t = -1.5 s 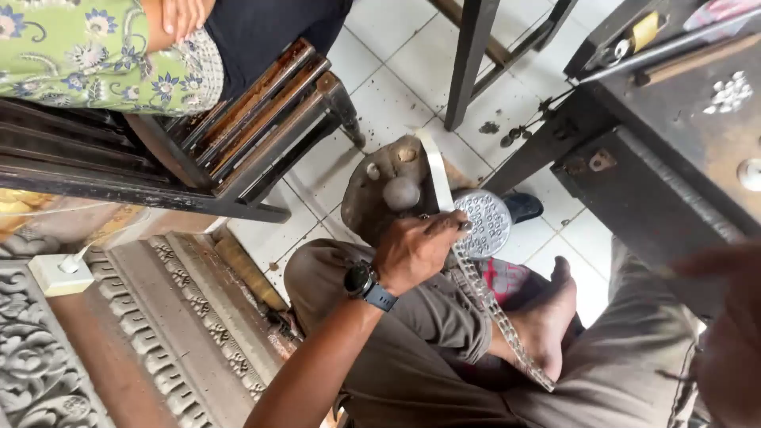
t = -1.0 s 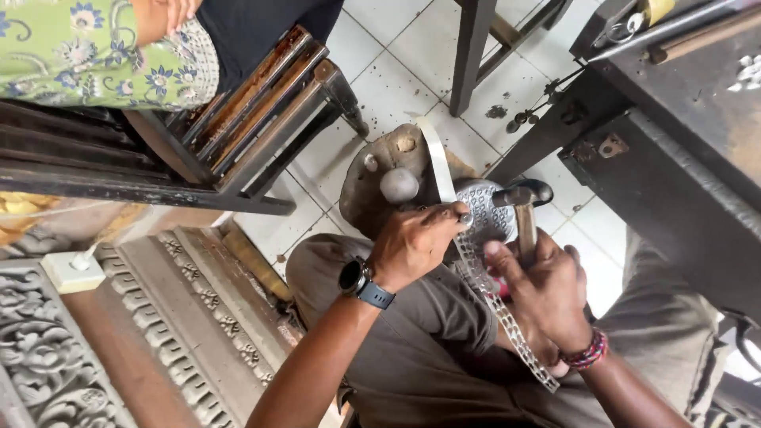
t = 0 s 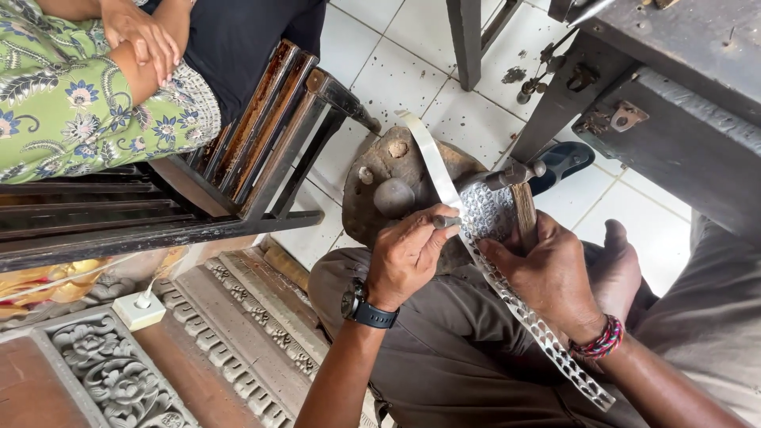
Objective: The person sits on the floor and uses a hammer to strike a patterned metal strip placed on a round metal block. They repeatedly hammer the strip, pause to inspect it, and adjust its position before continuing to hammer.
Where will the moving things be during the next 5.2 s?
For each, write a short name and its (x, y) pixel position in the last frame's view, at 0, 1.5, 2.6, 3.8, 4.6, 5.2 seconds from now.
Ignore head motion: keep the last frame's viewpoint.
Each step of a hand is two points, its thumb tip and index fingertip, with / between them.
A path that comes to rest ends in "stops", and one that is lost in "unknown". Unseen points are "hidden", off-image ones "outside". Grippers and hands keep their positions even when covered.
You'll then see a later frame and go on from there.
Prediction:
perforated silver metal strip: (478, 257) (473, 256) (464, 264) (463, 260) (465, 266) (459, 273)
wooden-handled hammer: (523, 207) (518, 207) (543, 242) (539, 241) (533, 245) (564, 206)
left hand: (455, 224)/(456, 216) (458, 228)/(457, 219) (446, 232)/(446, 221) (446, 232)/(445, 219) (451, 236)/(448, 222) (450, 240)/(443, 224)
right hand: (484, 246)/(514, 248) (491, 227)/(501, 249) (548, 274)/(556, 257) (546, 274)/(557, 252) (537, 279)/(549, 244) (571, 252)/(579, 246)

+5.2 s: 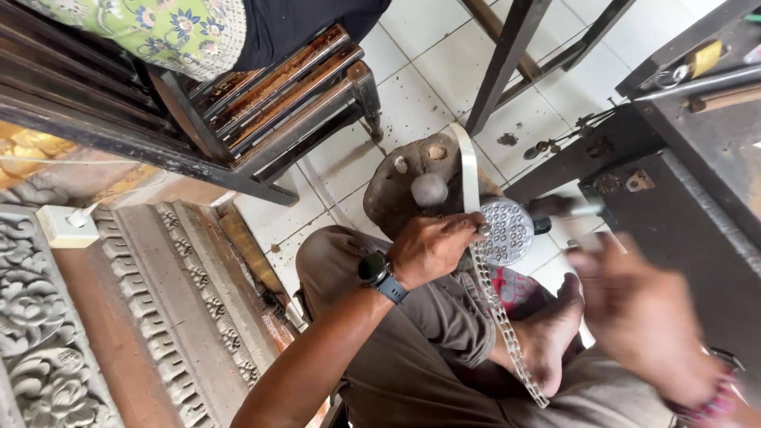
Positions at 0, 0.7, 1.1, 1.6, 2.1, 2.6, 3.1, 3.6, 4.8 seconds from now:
wooden-handled hammer: (583, 228) (526, 264) (541, 239) (529, 229) (529, 227) (528, 228) (526, 228) (525, 227) (553, 228)
small steel punch: (482, 228) (483, 225) (484, 228) (474, 211) (483, 205) (486, 211) (487, 210) (487, 209) (494, 215)
left hand: (477, 233)/(482, 216) (473, 230)/(487, 211) (475, 235)/(481, 229) (481, 219)/(484, 210) (493, 215)/(493, 207) (494, 218)/(494, 211) (496, 218)/(496, 211) (497, 216)/(496, 211) (494, 222)/(496, 212)
right hand: (579, 264)/(583, 263) (585, 303)/(592, 306) (501, 253)/(512, 275) (482, 253)/(506, 263) (483, 251)/(507, 261) (483, 252)/(504, 260) (483, 252)/(503, 260) (483, 252)/(505, 261) (548, 253)/(547, 264)

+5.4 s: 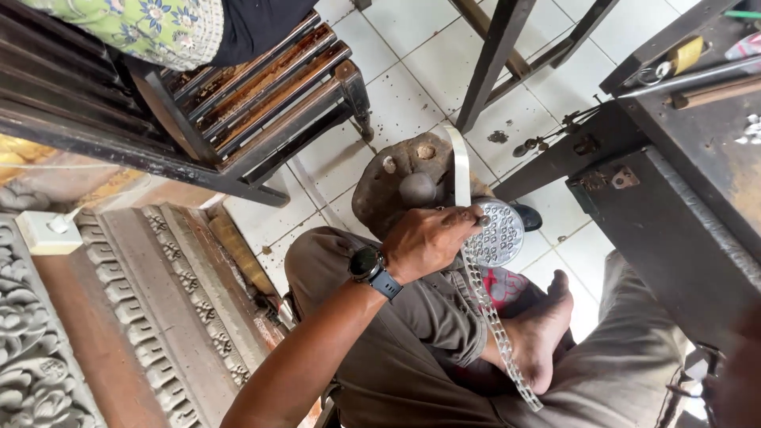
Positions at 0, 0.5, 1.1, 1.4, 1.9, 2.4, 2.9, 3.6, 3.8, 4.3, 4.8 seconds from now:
perforated silver metal strip: (471, 264) (469, 264) (472, 283) (476, 274) (482, 271) (482, 268) (481, 267) (478, 267) (474, 270) (470, 275) (465, 278)
wooden-handled hammer: hidden hidden (542, 245) (517, 235) (523, 229) (522, 227) (522, 226) (565, 236) (563, 257) (535, 247) (511, 238)
small steel punch: (482, 220) (481, 221) (483, 236) (482, 225) (471, 210) (474, 210) (476, 212) (472, 216) stops
left hand: (479, 229)/(485, 212) (477, 233)/(484, 213) (477, 233)/(479, 227) (478, 230)/(484, 226) (482, 219)/(485, 209) (484, 216)/(485, 210) (484, 218)/(486, 212) (472, 227)/(483, 205) (474, 228)/(479, 214) stops

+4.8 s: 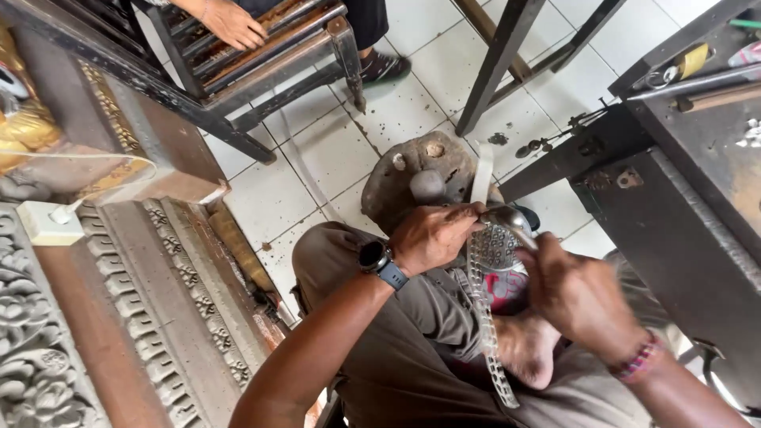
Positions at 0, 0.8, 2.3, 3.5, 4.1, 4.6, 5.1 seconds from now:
perforated silver metal strip: (476, 273) (477, 276) (485, 268) (508, 261) (501, 265) (485, 266) (501, 254)
wooden-handled hammer: (521, 235) (564, 246) (534, 159) (550, 264) (550, 266) (549, 214) (497, 171)
small steel punch: (482, 216) (486, 225) (483, 226) (427, 198) (448, 216) (444, 218) (461, 220)
left hand: (480, 229)/(487, 209) (479, 233)/(482, 228) (484, 230)/(488, 223) (433, 221)/(441, 210) (475, 235)/(458, 232) (477, 227)/(458, 232) (494, 231)/(472, 236)
right hand: (553, 274)/(540, 250) (524, 257)/(544, 273) (507, 181)/(523, 190) (520, 285)/(524, 296) (524, 287)/(539, 300) (546, 236)/(562, 224) (494, 192)/(496, 167)

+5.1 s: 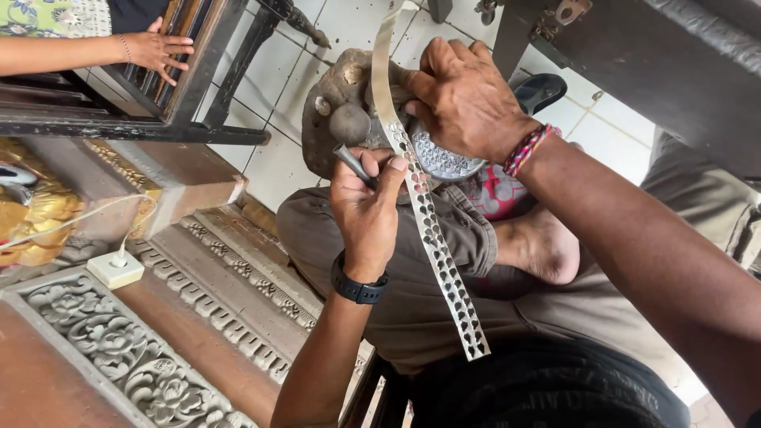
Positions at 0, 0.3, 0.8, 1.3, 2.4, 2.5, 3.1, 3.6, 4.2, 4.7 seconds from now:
perforated silver metal strip: (415, 184) (426, 191) (456, 189) (434, 184) (455, 184) (456, 188) (453, 192) (442, 195) (442, 203) (444, 212)
wooden-handled hammer: (402, 78) (408, 83) (418, 88) stops
small steel punch: (354, 165) (366, 172) (400, 197) (382, 209) (387, 212) (391, 212) (398, 219) (400, 224) hidden hidden
left hand: (398, 162)/(375, 177) (413, 170)/(390, 182) (450, 205)/(422, 213) (427, 214)/(408, 220) (458, 214)/(414, 227) (460, 217)/(417, 228) (467, 224)/(427, 234) (471, 224)/(429, 246) (455, 203)/(475, 194) (464, 212)/(477, 208)
right hand: (408, 105)/(402, 73) (413, 96)/(410, 70) (460, 149)/(431, 137) (429, 156)/(423, 148) (490, 219)/(486, 200) (495, 219)/(491, 203) (506, 222)/(499, 219) (495, 236)/(495, 219) (512, 216)/(509, 216) (515, 215)/(505, 206)

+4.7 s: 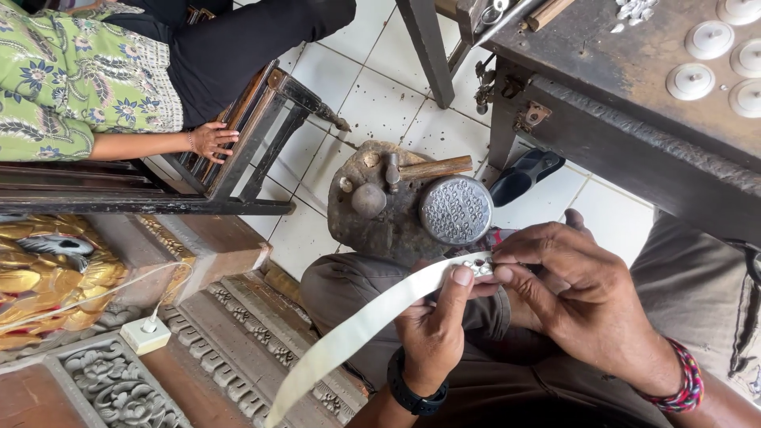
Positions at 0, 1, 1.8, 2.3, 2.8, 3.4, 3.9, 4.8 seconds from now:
perforated silver metal strip: (447, 271) (459, 260) (458, 270) (444, 282) (443, 283) (442, 266) (436, 276) (423, 266)
left hand: (464, 271)/(477, 268) (467, 267)/(483, 259) (476, 274)/(498, 270) (474, 284)/(483, 259) (477, 286)/(482, 264) (467, 271)/(486, 257) (462, 275)/(475, 274) (458, 267)/(472, 259)
right hand: (503, 273)/(495, 265) (538, 269)/(533, 263) outside (511, 309)/(510, 290) (506, 295)/(519, 284) (553, 241)/(572, 231) (505, 286)/(506, 280) (568, 160)/(546, 160)

